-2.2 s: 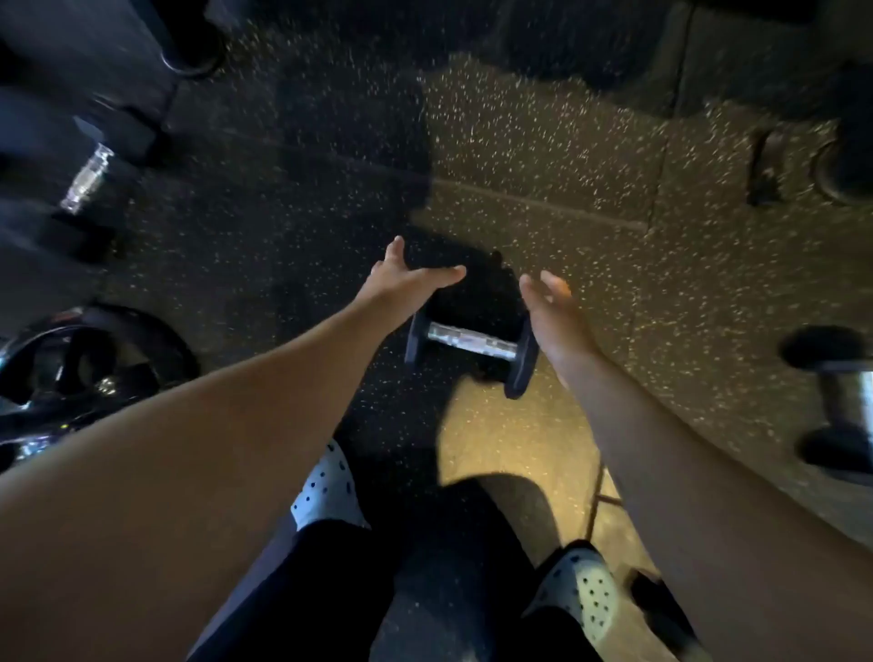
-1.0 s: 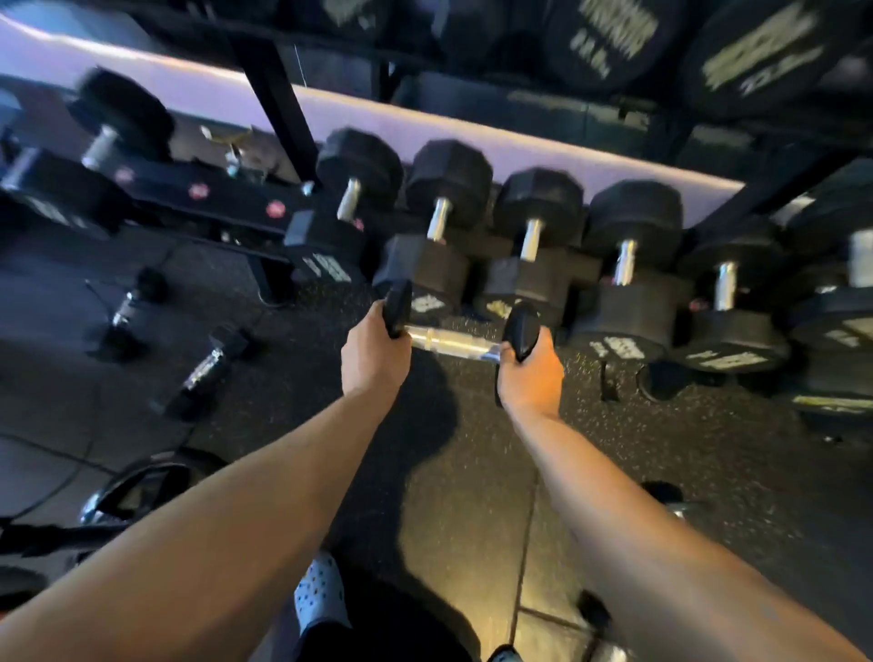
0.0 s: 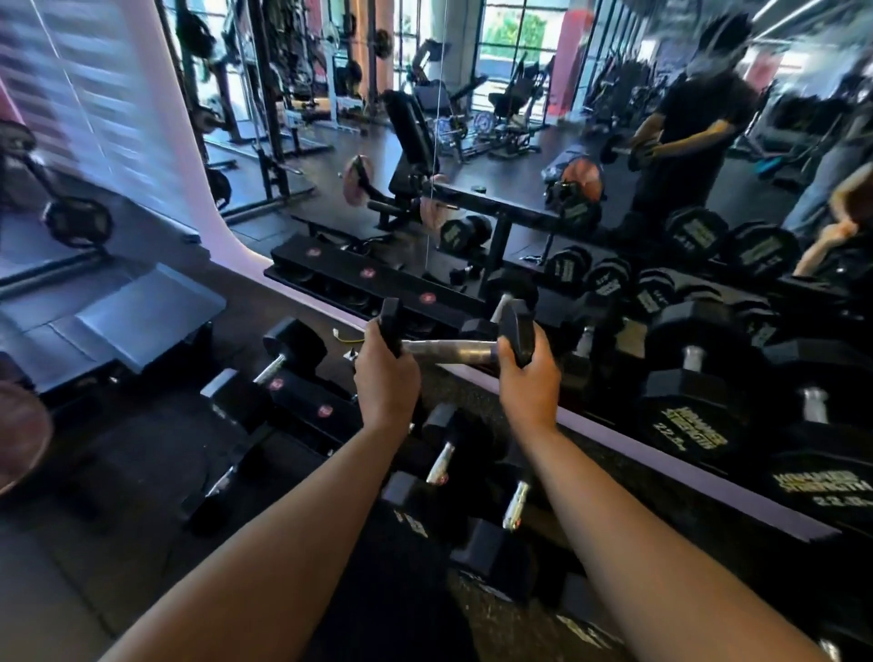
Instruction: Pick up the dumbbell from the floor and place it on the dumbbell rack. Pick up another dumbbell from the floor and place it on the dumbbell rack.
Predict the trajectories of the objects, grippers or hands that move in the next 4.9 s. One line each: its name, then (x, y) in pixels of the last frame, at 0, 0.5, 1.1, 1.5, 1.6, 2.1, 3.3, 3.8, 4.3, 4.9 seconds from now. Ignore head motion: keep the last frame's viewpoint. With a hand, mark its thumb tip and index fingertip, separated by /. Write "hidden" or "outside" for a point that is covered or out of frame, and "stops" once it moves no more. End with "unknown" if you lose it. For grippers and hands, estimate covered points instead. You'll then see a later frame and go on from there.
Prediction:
small black dumbbell with chrome handle: (449, 351) (404, 248) (321, 207) (304, 218) (304, 221) (305, 233) stops
left hand: (400, 348)/(395, 331) (369, 252)/(364, 239) (297, 217)/(287, 207) (290, 231)/(279, 226) (291, 232)/(279, 228) (293, 242)/(277, 240) (438, 225)/(441, 219) (671, 380)/(693, 365) outside outside
right hand: (502, 338)/(520, 319) (430, 233)/(443, 229) (343, 198)/(346, 189) (322, 208)/(323, 200) (322, 212)/(323, 204) (320, 223)/(323, 216) (463, 230)/(460, 231) (714, 401)/(732, 405) outside outside

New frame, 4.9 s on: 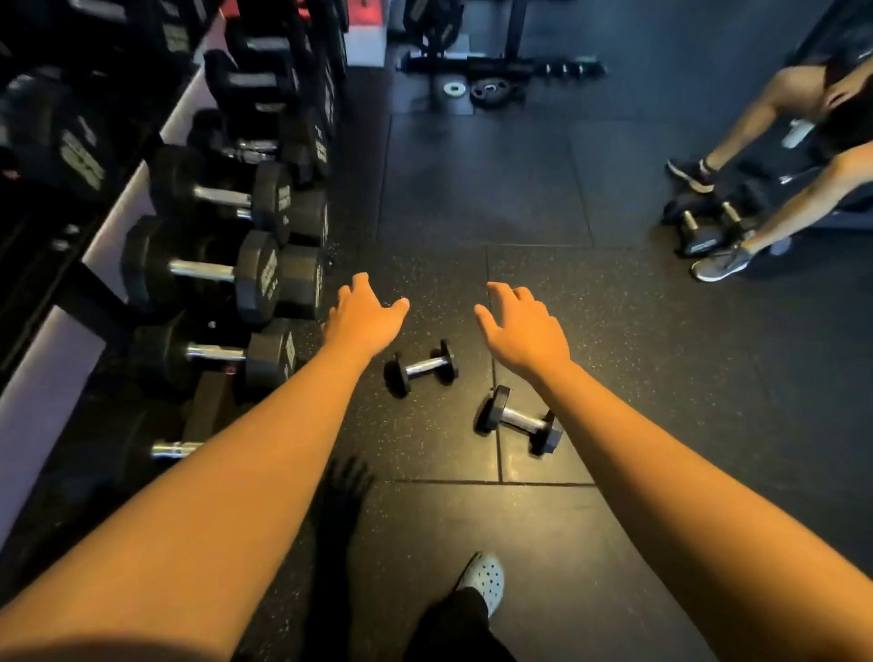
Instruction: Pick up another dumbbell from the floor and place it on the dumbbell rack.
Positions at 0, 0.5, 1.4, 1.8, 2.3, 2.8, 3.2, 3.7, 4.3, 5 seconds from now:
small black dumbbell with chrome handle: (424, 366) (424, 366) (429, 362) (423, 341) (409, 204) (325, 125) (36, 279) hidden hidden hidden
left hand: (407, 297)/(363, 273) (409, 296)/(361, 277) (408, 364)/(395, 361) (401, 342)/(389, 340) (374, 213)/(361, 210) (252, 149)/(229, 140) outside unknown
right hand: (480, 304)/(495, 282) (468, 292)/(478, 278) (442, 354)/(451, 346) (442, 330)/(445, 327) (442, 196)/(445, 184) (366, 102)/(371, 75) (98, 212)/(109, 173) unknown

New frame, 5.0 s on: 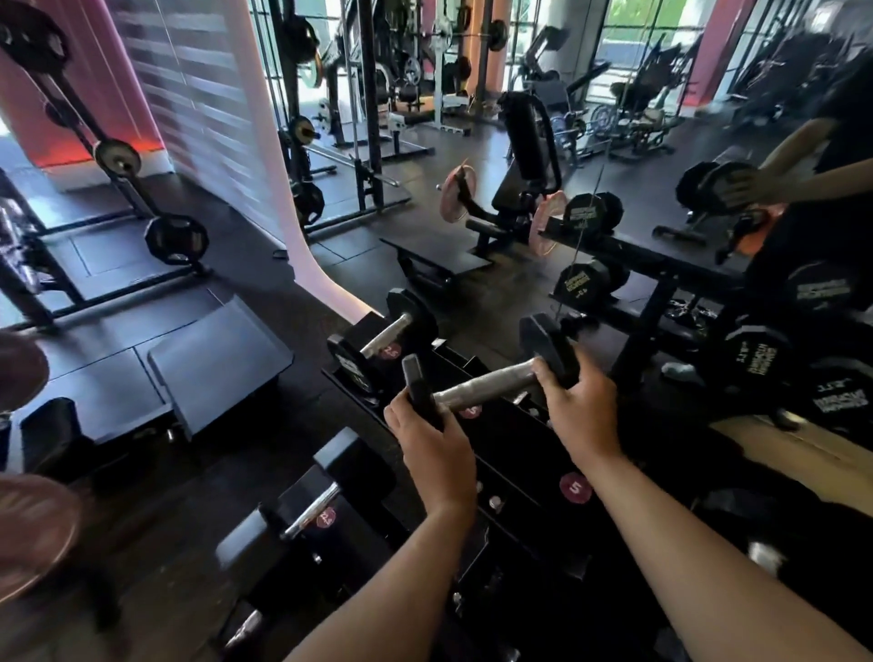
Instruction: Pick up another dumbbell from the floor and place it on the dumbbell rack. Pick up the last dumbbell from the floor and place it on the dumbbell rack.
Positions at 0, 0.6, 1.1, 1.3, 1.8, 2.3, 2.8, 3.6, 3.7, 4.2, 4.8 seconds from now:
small black dumbbell with chrome handle: (484, 386) (455, 384) (463, 395) (464, 394) (464, 391) stops
left hand: (436, 404)/(425, 395) (429, 406)/(404, 398) (453, 413)/(415, 403) (456, 416)/(417, 405) (458, 402)/(413, 404) (494, 355)/(466, 341) outside unknown
right hand: (535, 360)/(539, 346) (482, 352)/(486, 338) (485, 365)/(489, 348) (485, 365)/(487, 347) (482, 361)/(486, 354) (558, 336)/(550, 334) outside unknown

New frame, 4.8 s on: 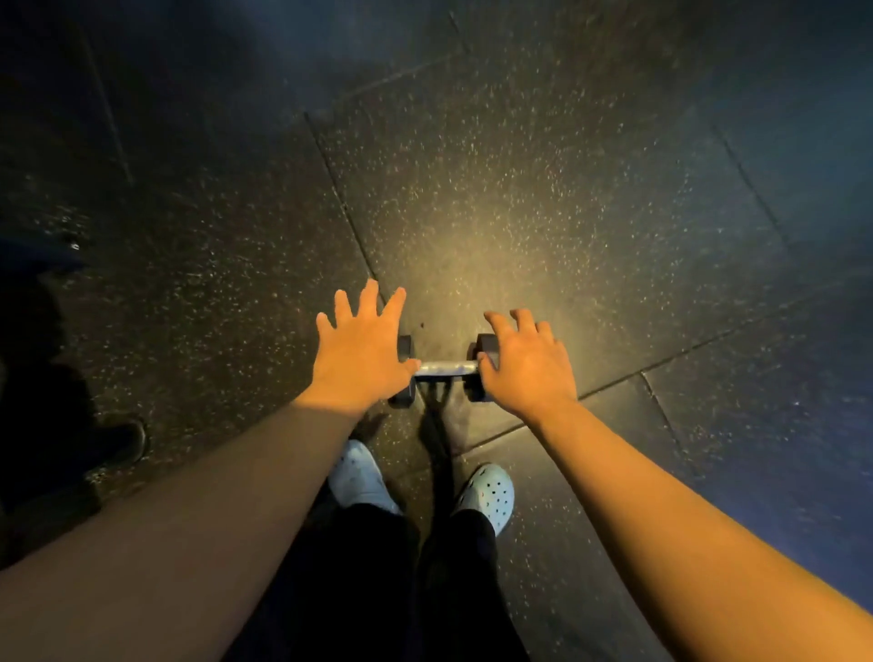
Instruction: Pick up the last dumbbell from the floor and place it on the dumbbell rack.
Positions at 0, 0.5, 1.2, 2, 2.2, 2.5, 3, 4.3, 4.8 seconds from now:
black dumbbell with thicker heads: (445, 369) (445, 369) (435, 379) outside hidden hidden hidden hidden hidden
left hand: (420, 357)/(398, 282) (432, 359)/(401, 324) (395, 368)/(378, 328) unknown
right hand: (483, 353)/(492, 315) (469, 356)/(485, 333) (470, 365)/(480, 334) unknown

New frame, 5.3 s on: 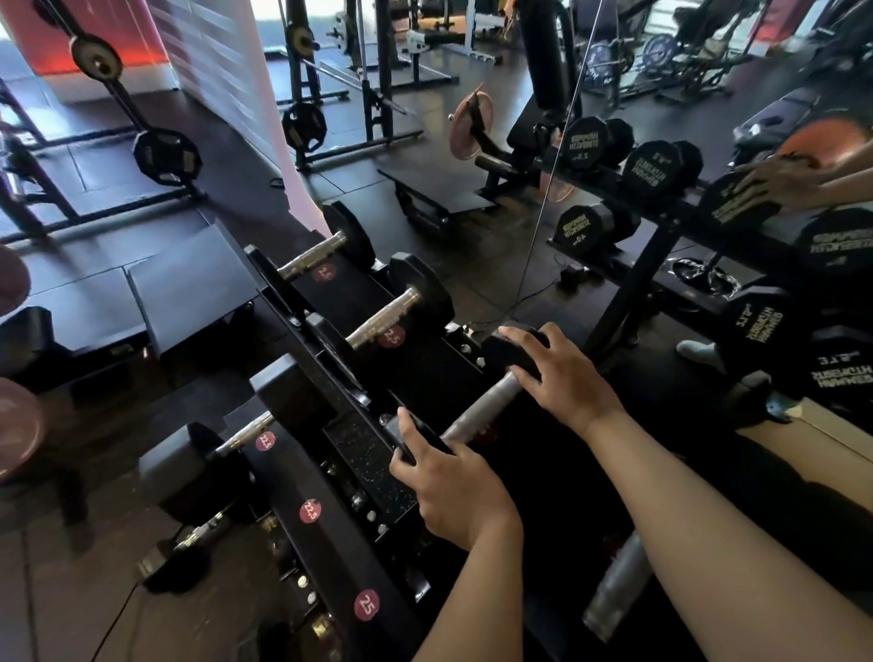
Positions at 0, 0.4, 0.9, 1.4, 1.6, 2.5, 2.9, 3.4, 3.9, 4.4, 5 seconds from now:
left hand: (447, 442)/(406, 411) (452, 406)/(392, 387) (449, 344)/(406, 307) (395, 336)/(321, 291) (349, 298)/(269, 263) (279, 254)/(266, 238) (274, 263)/(272, 255) (281, 244)/(230, 221) (356, 309)/(302, 271) (346, 327)/(335, 325) (360, 308)/(315, 283)
right hand: (513, 369)/(504, 327) (506, 363)/(513, 319) (534, 325)/(543, 285) (508, 332)/(521, 282) (456, 298)/(470, 254) (329, 218)/(343, 208) (331, 221)/(341, 218) (331, 222)/(349, 200) (379, 265)/(398, 237) (410, 288)/(396, 251) (408, 269)/(421, 235)

